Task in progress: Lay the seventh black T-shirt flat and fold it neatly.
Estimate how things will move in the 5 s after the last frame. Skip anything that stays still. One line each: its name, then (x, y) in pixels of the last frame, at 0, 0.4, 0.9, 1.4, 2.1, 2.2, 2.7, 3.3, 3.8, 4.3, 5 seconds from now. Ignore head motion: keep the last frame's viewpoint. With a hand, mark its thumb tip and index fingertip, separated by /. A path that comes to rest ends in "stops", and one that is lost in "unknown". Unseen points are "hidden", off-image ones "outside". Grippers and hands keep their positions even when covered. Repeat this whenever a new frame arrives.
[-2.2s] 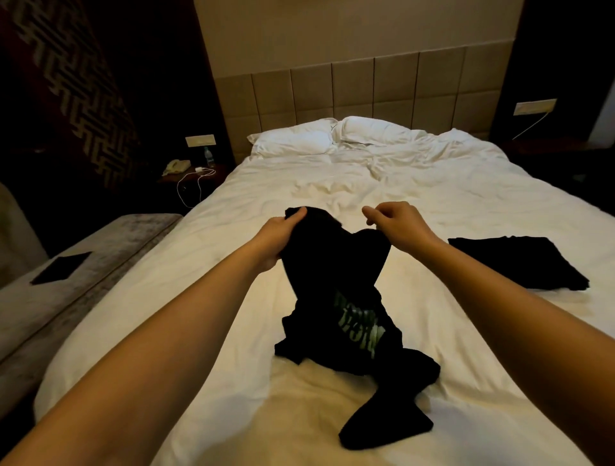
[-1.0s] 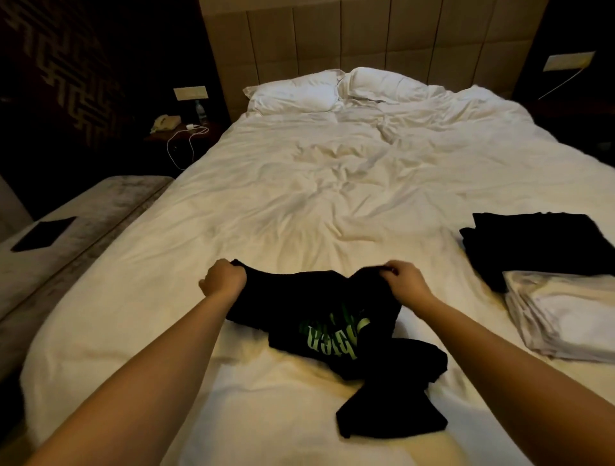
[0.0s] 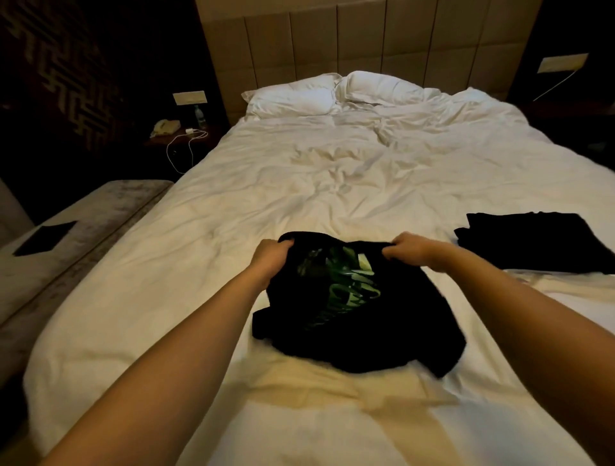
black T-shirt with green lettering: (354, 306) (335, 306) (334, 305) (359, 285) (360, 204) (355, 196) (372, 185) (386, 170) (363, 227) (391, 248) (379, 369)
left hand: (292, 240)/(291, 256) (284, 277)/(281, 260) (349, 274)/(350, 278) (370, 178)/(345, 198) (240, 53)/(242, 52) (237, 22)/(243, 23) outside outside outside/(248, 2) (252, 107)/(261, 116) (268, 232)/(265, 242)
right hand: (386, 255)/(389, 262) (390, 276)/(403, 287) (378, 260)/(376, 262) (392, 197)/(407, 211) (502, 5)/(489, 21) outside outside outside (593, 1)/outside (548, 38)/(542, 51) (466, 224)/(466, 233)

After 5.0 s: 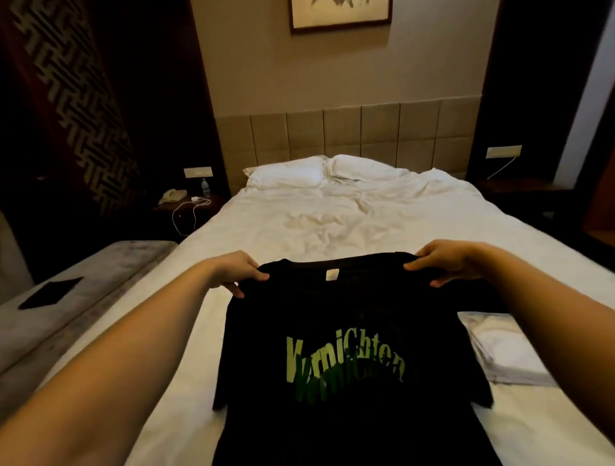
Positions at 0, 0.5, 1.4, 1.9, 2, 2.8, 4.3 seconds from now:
black T-shirt with green lettering: (351, 384) (345, 388) (345, 381) (349, 381) (348, 383) (358, 378) (382, 385)
left hand: (266, 276)/(263, 284) (278, 292)/(274, 301) (295, 310)/(281, 302) (383, 330)/(379, 323) (395, 334)/(392, 328) (432, 329)/(434, 332) (446, 287)/(447, 290)
right hand: (406, 268)/(409, 275) (379, 287)/(382, 293) (376, 310)/(381, 299) (416, 329)/(435, 341) (419, 332)/(434, 340) (461, 313)/(443, 315) (465, 342)/(465, 349)

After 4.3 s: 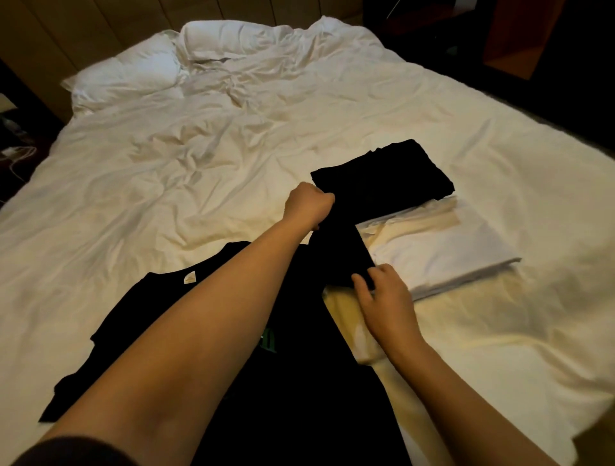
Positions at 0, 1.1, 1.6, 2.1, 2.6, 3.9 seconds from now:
black T-shirt with green lettering: (255, 380) (257, 383) (260, 380) (229, 381) (239, 380) (207, 400)
left hand: (326, 201)/(325, 208) (350, 234)/(336, 232) (351, 193)/(355, 197) (247, 223)/(260, 213) (232, 277)/(224, 269) (78, 387)/(76, 394)
right hand: (356, 275)/(358, 282) (344, 279)/(354, 290) (361, 270)/(371, 268) (281, 296)/(272, 255) (268, 275)/(278, 251) (81, 391)/(105, 353)

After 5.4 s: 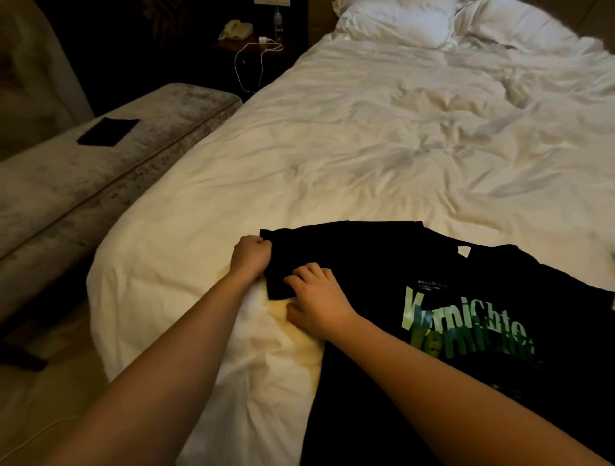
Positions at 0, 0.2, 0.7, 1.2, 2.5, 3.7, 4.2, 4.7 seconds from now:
black T-shirt with green lettering: (452, 375) (452, 374) (470, 369) (473, 372) (506, 410) (500, 343) (496, 335) (505, 343)
left hand: (264, 245)/(265, 254) (279, 240)/(273, 254) (342, 208)/(340, 225) (368, 260)/(354, 278) (441, 436)/(426, 397) (417, 304)/(401, 298) (449, 400)/(443, 359) (417, 350)/(425, 342)
right hand: (287, 302)/(286, 277) (279, 292)/(281, 278) (325, 270)/(338, 282) (432, 283)/(445, 317) outside (576, 361)/(575, 350) (539, 416)/(543, 379) (554, 407)/(561, 379)

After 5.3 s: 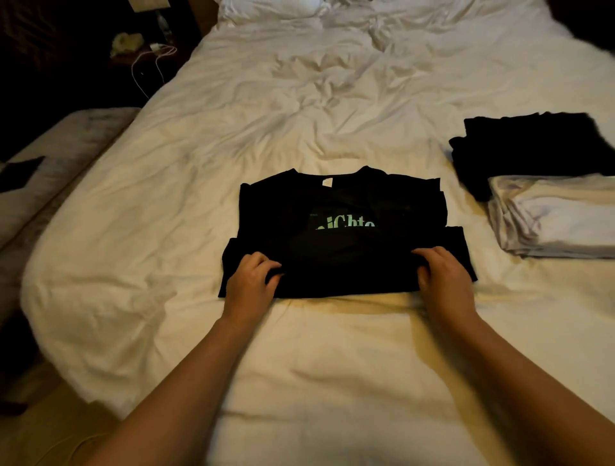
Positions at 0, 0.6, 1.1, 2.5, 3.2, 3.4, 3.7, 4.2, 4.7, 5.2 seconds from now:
black T-shirt with green lettering: (344, 237) (347, 266) (344, 246) (332, 228) (346, 220) (352, 222) (364, 219) (363, 222) (361, 227) (348, 227)
left hand: (277, 275)/(277, 267) (244, 300)/(244, 298) (242, 210)/(251, 204) (349, 238)/(350, 230) (423, 177)/(414, 164) (433, 186)/(417, 182) (432, 164)/(426, 165) (435, 173)/(429, 174) (425, 173)/(423, 159) (348, 225)/(344, 208)
right hand: (424, 266)/(417, 251) (451, 302)/(458, 321) (425, 207)/(433, 210) (423, 225)/(439, 213) (450, 255)/(455, 274) (452, 257)/(454, 275) (470, 243)/(469, 270) (464, 248)/(458, 258) (458, 250)/(467, 246) (370, 230)/(380, 220)

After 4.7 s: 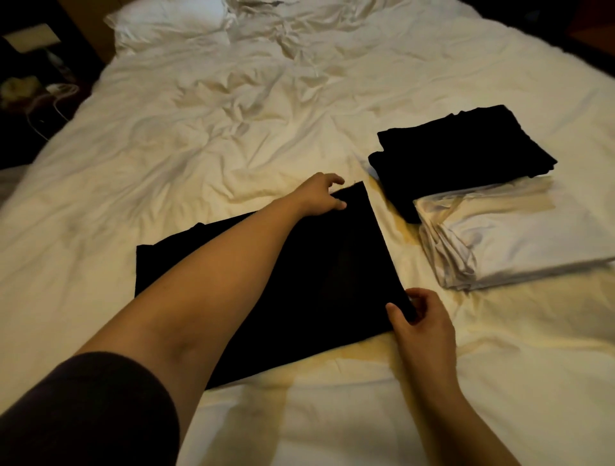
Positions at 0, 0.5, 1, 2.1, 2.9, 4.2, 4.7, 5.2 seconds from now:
black T-shirt with green lettering: (283, 283) (266, 288) (264, 282) (259, 290) (248, 333) (266, 293) (221, 303) (188, 306)
left hand: (344, 205)/(341, 186) (265, 287)/(259, 265) (136, 360)/(119, 354) (203, 399)/(192, 363) (116, 418)/(129, 407) (329, 285)/(335, 271) (292, 253)/(294, 256) (140, 305)/(146, 298)
right hand: (390, 302)/(400, 293) (282, 300)/(294, 283) (144, 272)/(155, 257) (287, 350)/(303, 319) (355, 347)/(368, 364) (371, 265)/(382, 278) (276, 297)/(270, 276) (197, 304)/(201, 291)

